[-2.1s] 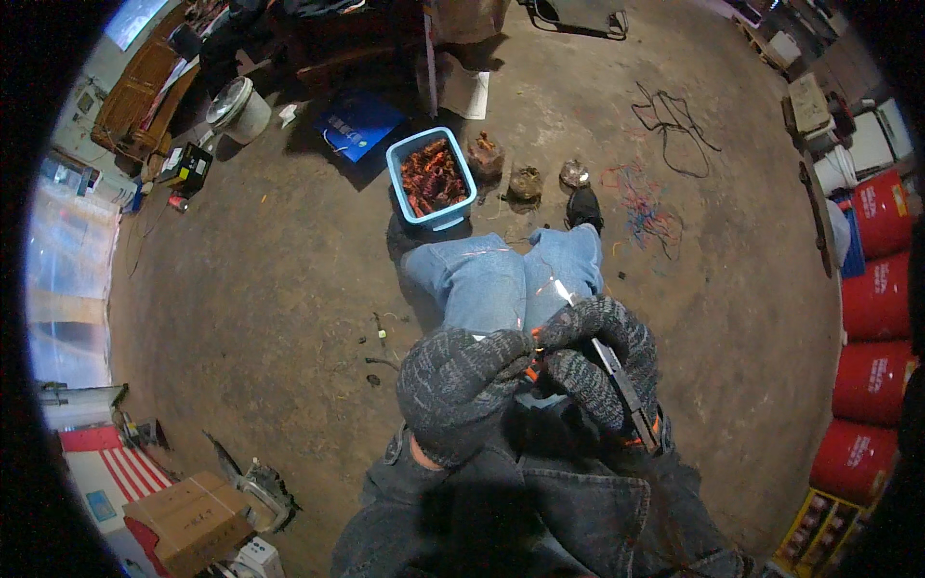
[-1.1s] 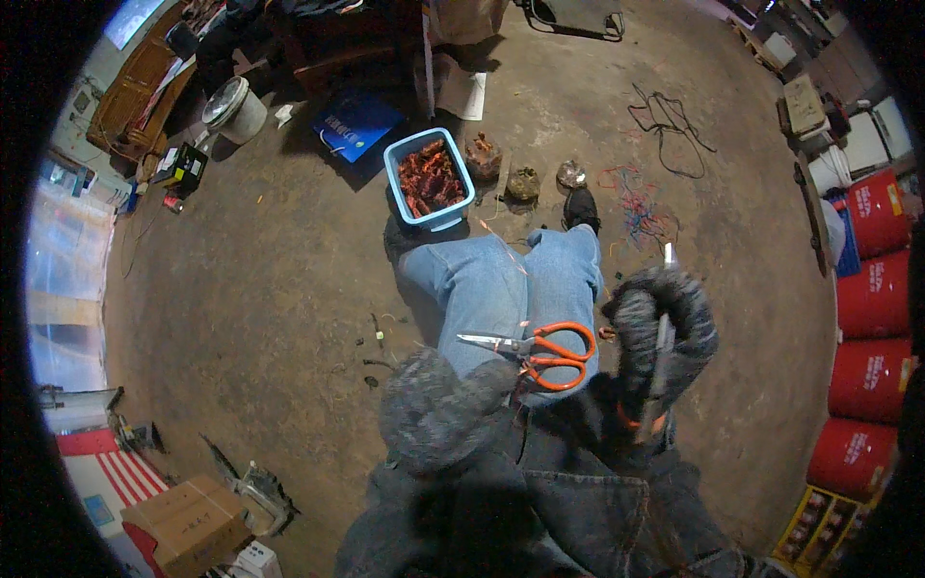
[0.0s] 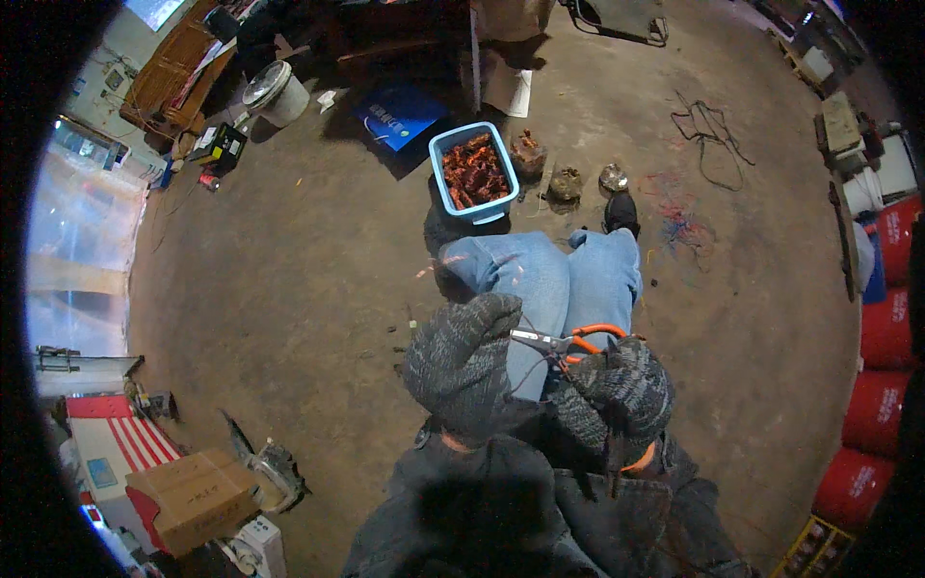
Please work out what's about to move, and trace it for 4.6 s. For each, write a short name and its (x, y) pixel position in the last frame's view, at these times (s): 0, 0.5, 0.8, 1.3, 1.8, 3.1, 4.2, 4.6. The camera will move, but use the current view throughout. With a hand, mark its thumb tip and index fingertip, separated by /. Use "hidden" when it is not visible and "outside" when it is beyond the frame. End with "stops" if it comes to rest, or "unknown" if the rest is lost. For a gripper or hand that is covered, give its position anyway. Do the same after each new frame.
metal utility knife: (616, 426) (661, 382) (656, 382) (593, 398) (635, 393) (638, 391) (680, 401) (693, 404)
thin copper wire with dark insulation: (513, 321) (587, 314) (583, 317) (502, 296) (505, 320) (584, 339) (580, 343) (566, 340)
left hand: (497, 326)/(497, 307) (543, 334)/(528, 287) (550, 355)/(572, 321) (499, 320)/(499, 303) (474, 321)/(470, 310) (574, 350)/(573, 336) (568, 346)/(569, 336) (557, 337)/(563, 330)
right hand: (571, 364)/(586, 351) (616, 337)/(623, 318) (608, 340)/(615, 322) (555, 373)/(551, 348) (584, 352)/(573, 350) (584, 371)/(583, 350) (606, 376)/(608, 361) (648, 337)/(658, 325)

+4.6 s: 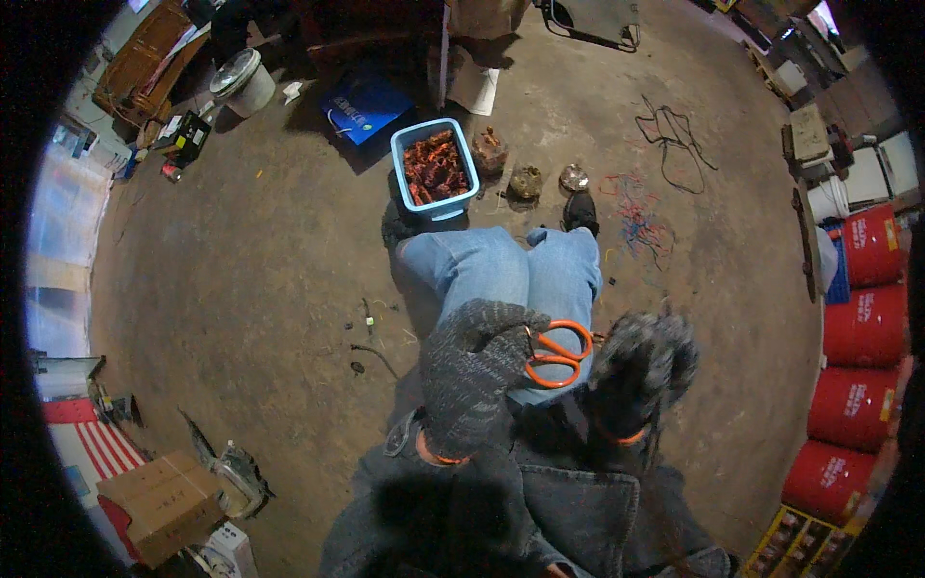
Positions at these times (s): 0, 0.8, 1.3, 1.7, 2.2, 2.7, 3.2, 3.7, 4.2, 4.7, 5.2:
metal utility knife: (658, 397) (546, 427) (635, 382) (678, 332) (642, 332) (631, 391) (585, 399) (642, 382) (592, 391) (610, 365) (602, 389)
thin copper wire with dark insulation: (529, 334) (487, 359) (497, 328) (558, 325) (556, 333) (557, 323) (555, 352) (569, 322) (539, 332) (517, 348) (537, 335)
left hand: (520, 331)/(526, 324) (469, 312)/(473, 292) (461, 321)/(459, 305) (506, 345)/(501, 330) (532, 368)/(512, 358) (525, 360)/(516, 349) (548, 444)/(526, 347) (532, 361)/(521, 345) (522, 358)/(513, 343) (520, 357)/(513, 341) (528, 365)/(519, 336)
right hand: (611, 332)/(620, 320) (500, 395)/(503, 362) (574, 382)/(572, 363) (603, 334)/(613, 309) (612, 287)/(601, 271) (567, 374)/(593, 330) (539, 384)/(548, 331) (588, 342)/(604, 312) (546, 363)/(559, 328) (549, 353)/(535, 335) (543, 360)/(558, 333)

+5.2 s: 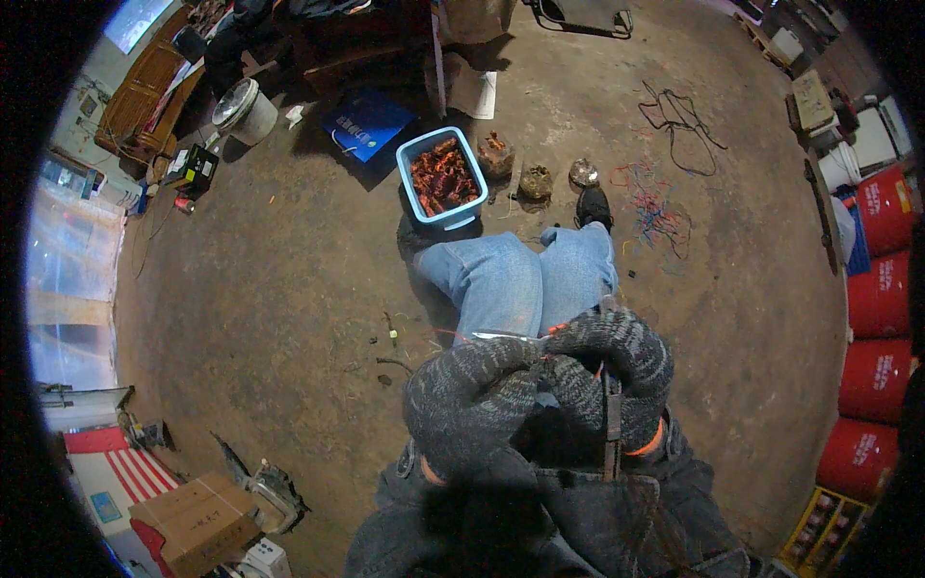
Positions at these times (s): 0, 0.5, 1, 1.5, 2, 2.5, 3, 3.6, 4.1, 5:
metal utility knife: (611, 393) (601, 413) (533, 448) (587, 421) (580, 436) (560, 445) (561, 432) (539, 414) (529, 415) (523, 422)
thin copper wire with dark insulation: (542, 344) (532, 346) (515, 355) (496, 363) hidden hidden hidden hidden hidden hidden
left hand: (535, 374)/(523, 347) (511, 361)/(511, 349) (440, 335)/(436, 317) (473, 368)/(465, 356) (483, 367)/(476, 356) (484, 363)/(464, 365) (481, 358)/(473, 341) (481, 347)/(473, 335) (475, 349)/(465, 333) (476, 356)/(467, 338)
right hand: (551, 367)/(563, 340) (540, 392)/(543, 350) (488, 406)/(482, 377) (521, 405)/(531, 336) (513, 404)/(504, 355) (512, 413)/(495, 380) (509, 390)/(495, 361) (495, 410)/(487, 358) (498, 426)/(487, 374) (503, 399)/(489, 349)

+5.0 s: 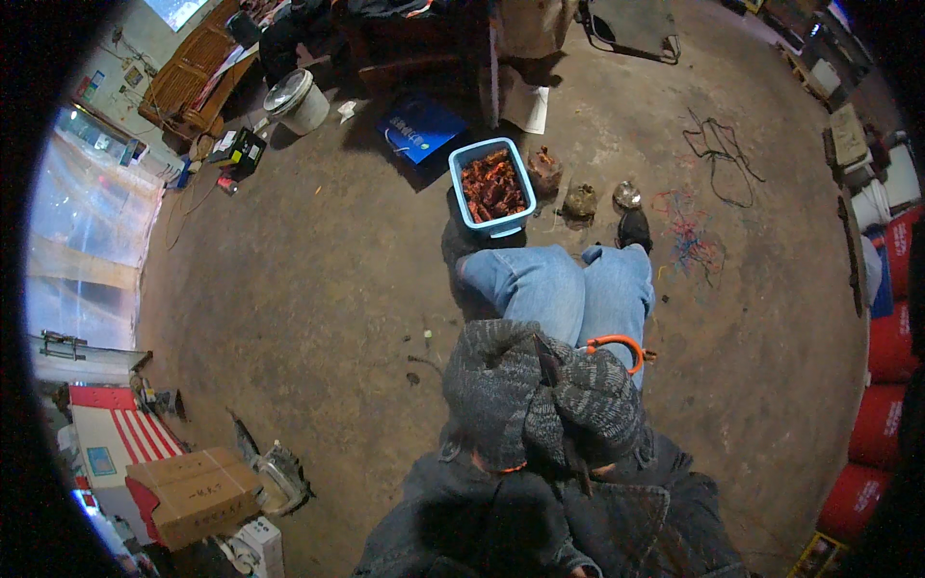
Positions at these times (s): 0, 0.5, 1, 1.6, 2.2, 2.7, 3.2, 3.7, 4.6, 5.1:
metal utility knife: (564, 419) (556, 425) (551, 436) (632, 407) (623, 378) (598, 398) (609, 385) (602, 377) (575, 408) (603, 378)
thin copper wire with dark insulation: hidden hidden hidden (516, 327) hidden hidden (543, 335) (560, 333) (512, 301) (531, 314)
left hand: (527, 352)/(520, 333) (523, 335)/(520, 324) (520, 328)/(517, 319) (538, 349)/(524, 332) (563, 361)/(566, 335) (566, 367)/(558, 347) (531, 335)/(518, 316) (549, 350)/(542, 323) (506, 305)/(503, 278) (512, 301)/(502, 287)
right hand: (547, 396)/(540, 346) (535, 400)/(527, 355) (536, 397)/(531, 368) (562, 405)/(568, 357) (580, 343)/(591, 340) (565, 366)/(570, 361) (552, 361)/(591, 345) (558, 377)/(565, 352) (528, 411)/(524, 393) (567, 346)/(567, 324)

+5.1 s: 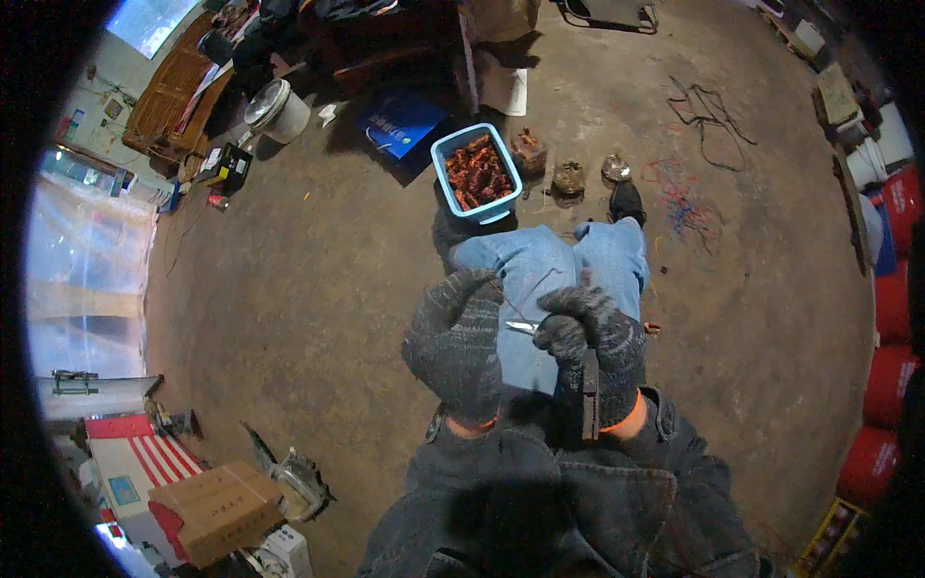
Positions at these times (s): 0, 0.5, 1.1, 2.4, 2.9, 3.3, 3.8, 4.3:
metal utility knife: (590, 361) (569, 373) (574, 413) (605, 355) (656, 344) (657, 350) (655, 348) (685, 344)
thin copper wire with dark insulation: (509, 301) (516, 292) (492, 272) (495, 283) (519, 295) (525, 291) (543, 318) (560, 322)
left hand: (490, 289)/(478, 275) (506, 296)/(507, 279) (481, 272)/(480, 253) (485, 266)/(480, 249) (499, 311)/(481, 274) (552, 341)/(535, 297) (526, 336)/(523, 292) (539, 327)/(543, 314)
right hand: (549, 330)/(547, 308) (523, 366)/(524, 345) (530, 406)/(530, 386) (562, 335)/(558, 318) (608, 335)/(593, 342) (609, 342)/(588, 343) (602, 338)/(590, 345) (652, 322)/(639, 319)

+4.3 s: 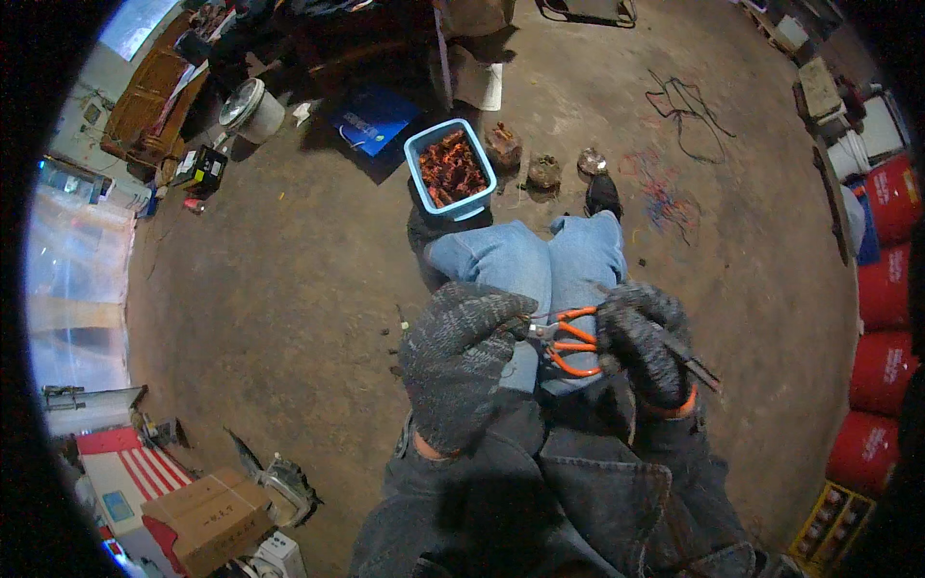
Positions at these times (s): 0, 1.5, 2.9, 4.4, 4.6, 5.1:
metal utility knife: (665, 340) (563, 383) (561, 379) (554, 391) (565, 402) (586, 425)
thin copper wire with dark insulation: (535, 321) (513, 334) hidden (514, 332) (514, 338) (520, 347)
left hand: (513, 327)/(516, 313) (498, 347)/(495, 310) (508, 338)/(511, 306) (493, 334)/(497, 313) (492, 339)/(495, 319) (506, 361)/(506, 324)
right hand: (630, 318)/(617, 316) (518, 370)/(518, 339) (519, 366)/(512, 340) (511, 380)/(500, 338) (523, 379)/(519, 326) (543, 388)/(519, 351)

